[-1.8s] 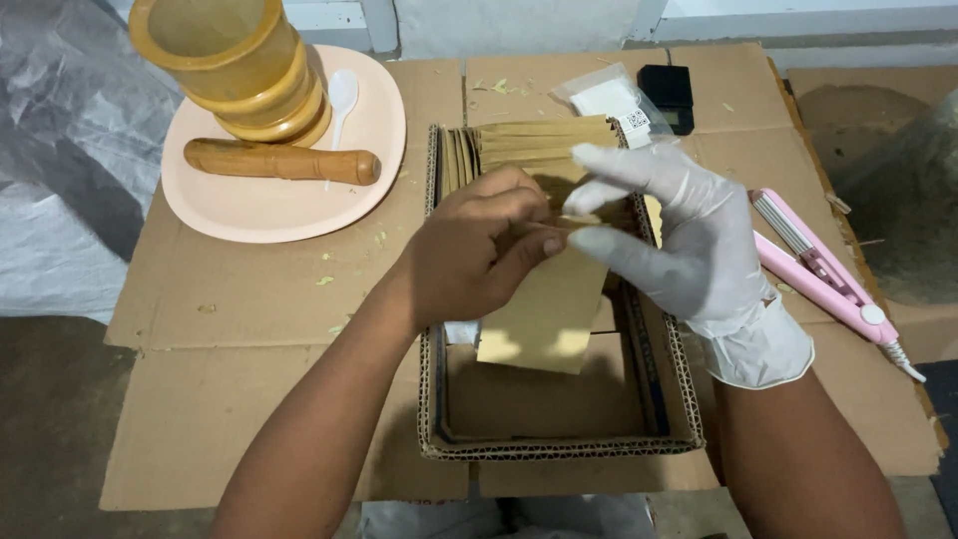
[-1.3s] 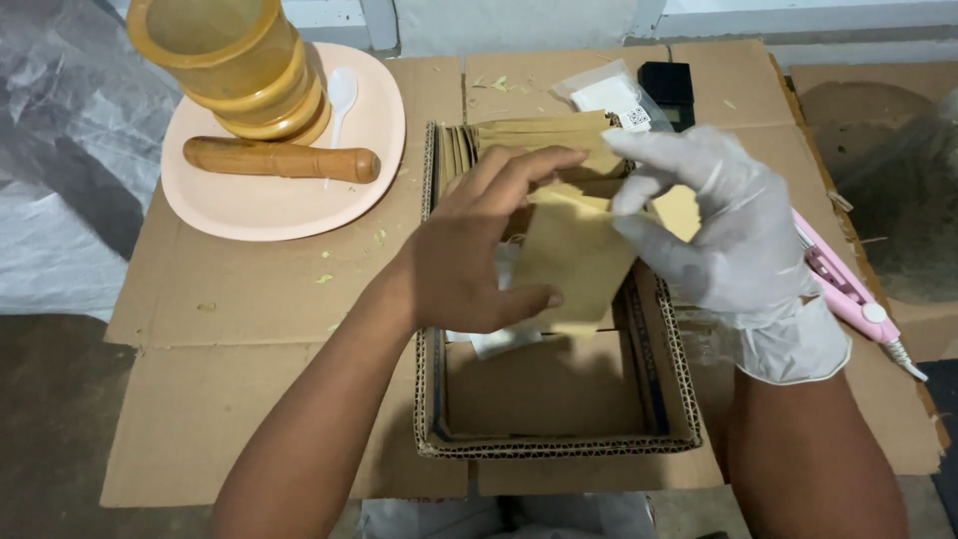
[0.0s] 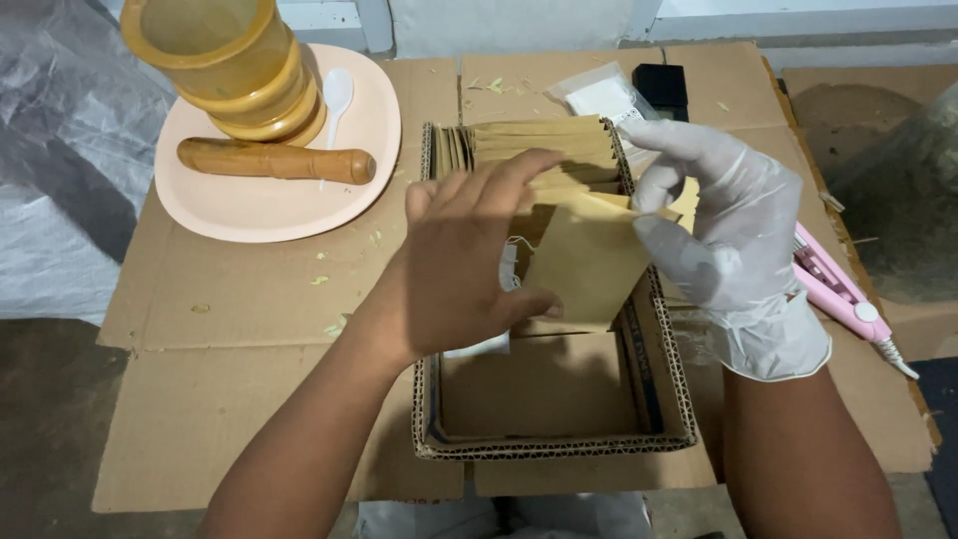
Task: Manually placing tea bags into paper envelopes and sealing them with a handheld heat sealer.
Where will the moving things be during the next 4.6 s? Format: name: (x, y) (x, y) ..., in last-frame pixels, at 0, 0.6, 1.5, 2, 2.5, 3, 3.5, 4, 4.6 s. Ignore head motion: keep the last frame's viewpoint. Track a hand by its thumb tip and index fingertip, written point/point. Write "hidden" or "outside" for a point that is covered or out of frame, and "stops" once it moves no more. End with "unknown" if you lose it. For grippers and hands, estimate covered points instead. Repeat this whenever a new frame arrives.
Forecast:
brown paper envelope: (587, 264) (582, 246) (579, 259) (570, 250) (569, 272) (564, 284) (564, 274) (564, 278) (566, 282)
left hand: (562, 316)/(553, 164) (540, 294)/(554, 181) (555, 276)/(562, 178) (565, 295)/(557, 156) (575, 310)/(566, 174) (567, 311)/(564, 199) (555, 292)/(544, 187) (552, 297)/(547, 199) (553, 298)/(553, 213)
right hand: (642, 214)/(634, 132) (632, 199)/(651, 110) (629, 208)/(640, 106) (621, 214)/(646, 110) (614, 225)/(628, 131) (595, 251)/(593, 156) (603, 212)/(619, 106) (595, 236)/(584, 175) (618, 196)/(611, 167)

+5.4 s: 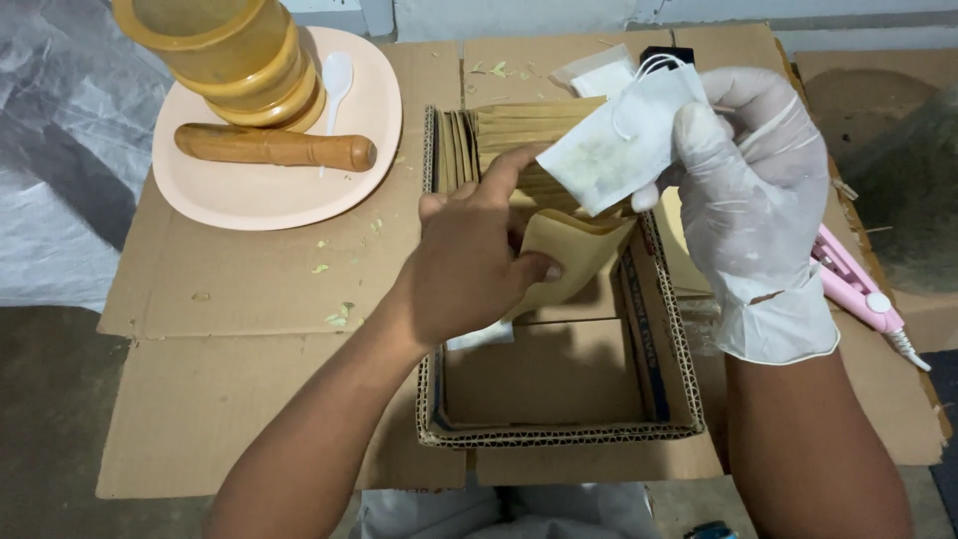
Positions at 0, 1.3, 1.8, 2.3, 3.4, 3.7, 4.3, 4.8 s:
white tea bag with string: (623, 141) (629, 164) (635, 165) (621, 171) (616, 180) (614, 186) (608, 191) (614, 183)
left hand: (554, 269)/(540, 155) (563, 275)/(542, 165) (562, 274)/(542, 162) (564, 269)/(551, 160) (565, 241)/(529, 177) (563, 237)/(525, 173) stops
right hand: (691, 118)/(678, 104) (674, 145)/(666, 119) (627, 204)/(646, 88) (611, 213)/(630, 80) (631, 193)/(655, 73) (624, 194)/(648, 83) (624, 193)/(641, 89) (634, 182)/(656, 82)

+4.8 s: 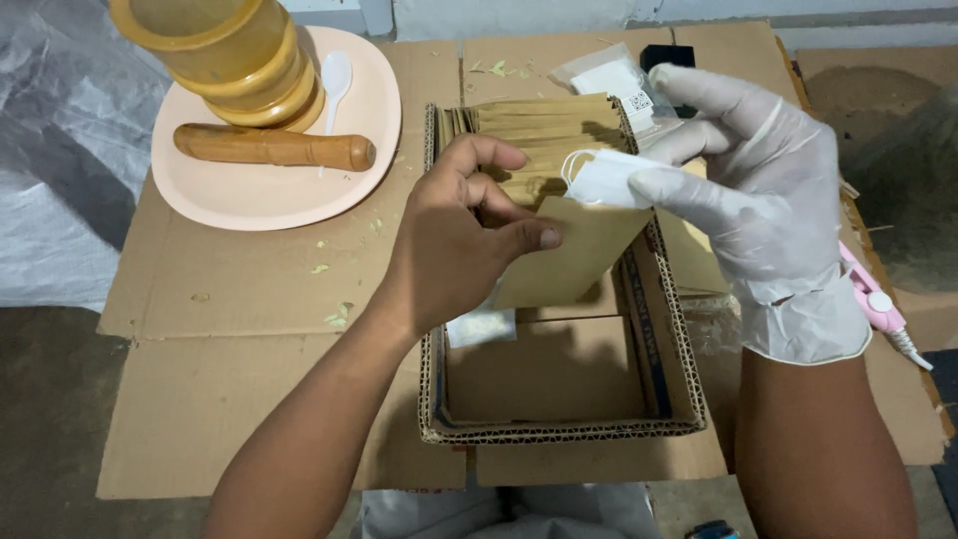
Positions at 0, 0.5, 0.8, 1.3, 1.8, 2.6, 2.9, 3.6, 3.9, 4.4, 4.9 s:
brown paper envelope: (573, 252) (570, 252) (570, 252) (568, 251) (563, 251) (575, 236) (573, 240) (570, 248) (566, 251) (570, 248) (570, 232)
white tea bag with string: (615, 180) (607, 183) (608, 180) (602, 194) (603, 189) (596, 169) (582, 180) (590, 200) (588, 196) (590, 205) (599, 186)
left hand: (561, 231)/(522, 169) (562, 231)/(527, 173) (562, 225)/(523, 171) (560, 227)/(518, 175) (556, 222)/(517, 180) (556, 212)/(516, 171) (563, 246)/(541, 169) (571, 258)/(542, 182) (575, 260)/(545, 193) (573, 259)/(544, 194) (561, 266)/(556, 212)
right hand: (635, 179)/(658, 78) (613, 193)/(627, 95) (616, 201)/(631, 90) (605, 206)/(621, 100) (595, 217)/(618, 101) (602, 212)/(620, 99) (593, 210)/(619, 100) (598, 223)/(624, 106) (591, 220)/(617, 128) (586, 239)/(600, 135) (607, 208)/(624, 110)

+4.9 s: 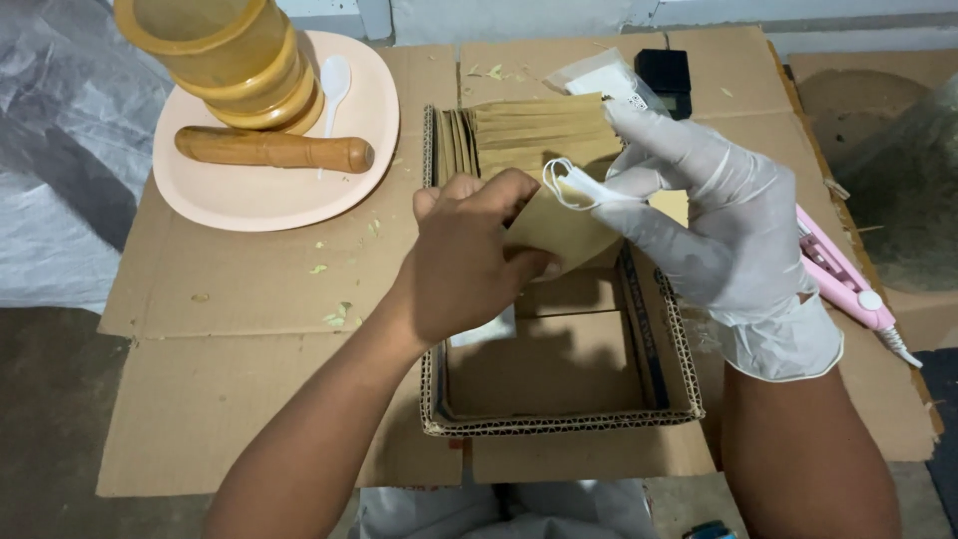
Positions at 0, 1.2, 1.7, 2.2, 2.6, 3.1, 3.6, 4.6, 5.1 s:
brown paper envelope: (563, 231) (583, 209) (580, 211) (577, 220) (574, 214) stops
white tea bag with string: (590, 186) (625, 153) (622, 158) (608, 174) hidden hidden hidden hidden hidden
left hand: (555, 265)/(550, 212) (549, 265)/(548, 185) (524, 246)/(559, 184) (540, 253)/(568, 195) (547, 252)/(559, 185) (552, 248)/(552, 193) (558, 255)/(556, 206) (562, 252)/(550, 214) (566, 254)/(553, 206)
right hand: (597, 207)/(613, 112) (606, 211)/(649, 70) (597, 221)/(633, 73) (595, 224)/(610, 90) (592, 209)/(623, 92) (595, 209)/(645, 72) (591, 211)/(616, 102) (583, 208)/(615, 104) (589, 214)/(606, 106)

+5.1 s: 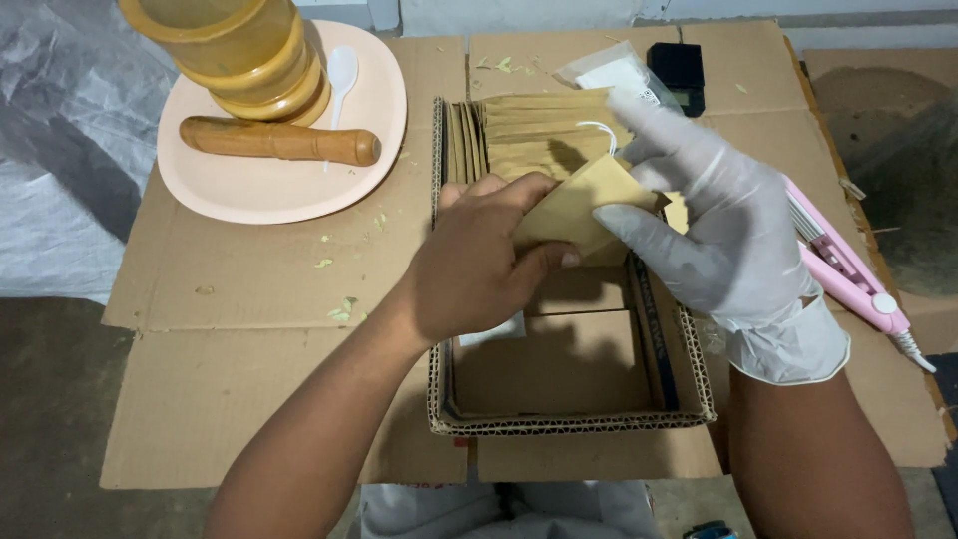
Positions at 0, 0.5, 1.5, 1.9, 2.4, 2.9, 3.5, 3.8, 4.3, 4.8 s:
brown paper envelope: (584, 213) (587, 219) (591, 254) (595, 248) (588, 236) (575, 261) (583, 243) (577, 241) (578, 246) (584, 237)
left hand: (579, 252)/(565, 203) (575, 266)/(575, 193) (566, 259)/(549, 253) (558, 244)/(549, 237) (557, 235)/(540, 234) (569, 258)/(586, 197) (571, 255)/(562, 204) (571, 255)/(561, 205) (572, 257)/(563, 207) (568, 266)/(555, 220)
right hand: (604, 212)/(624, 101) (619, 192)/(643, 95) (589, 204)/(594, 118) (630, 200)/(634, 111) (625, 190)/(638, 118) (598, 233)/(616, 132) (618, 243)/(647, 122) (581, 239)/(591, 152) (584, 249)/(589, 144) (611, 232)/(611, 134)

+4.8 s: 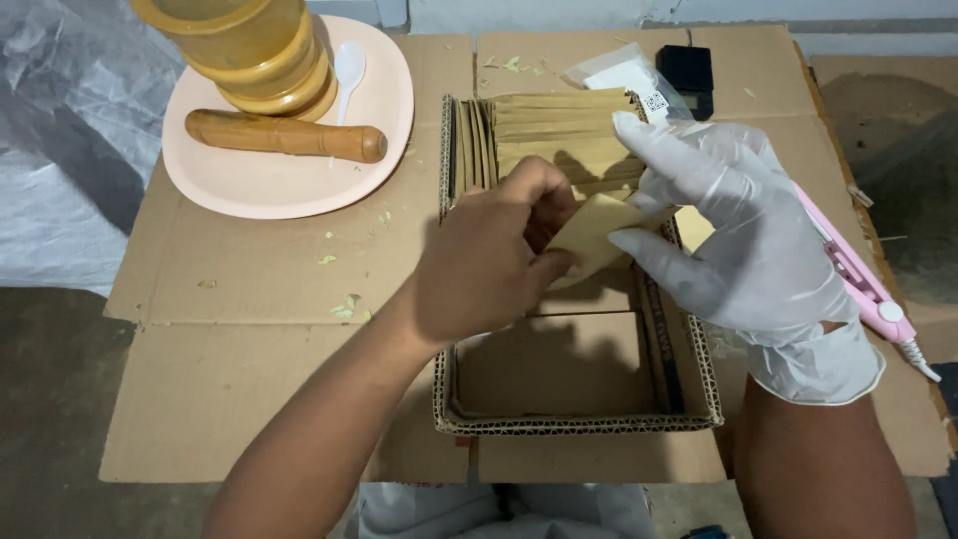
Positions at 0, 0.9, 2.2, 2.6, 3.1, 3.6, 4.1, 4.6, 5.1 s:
brown paper envelope: (596, 237) (597, 227) (583, 203) (601, 202) (605, 230) (594, 227) (587, 232) stops
left hand: (578, 266)/(567, 219) (578, 256)/(558, 207) (579, 229)/(572, 186) (588, 223)/(555, 194) (567, 231)/(556, 201) (560, 235)/(550, 192) (565, 236)/(549, 178) (572, 233)/(557, 175) (553, 223)/(571, 208)
right hand: (622, 233)/(627, 133) (625, 216)/(671, 99) (619, 185)/(654, 105) (628, 209)/(634, 146) (629, 224)/(626, 159) (620, 224)/(606, 166) (608, 220)/(598, 147) (609, 227)/(606, 159) (617, 214)/(611, 189)

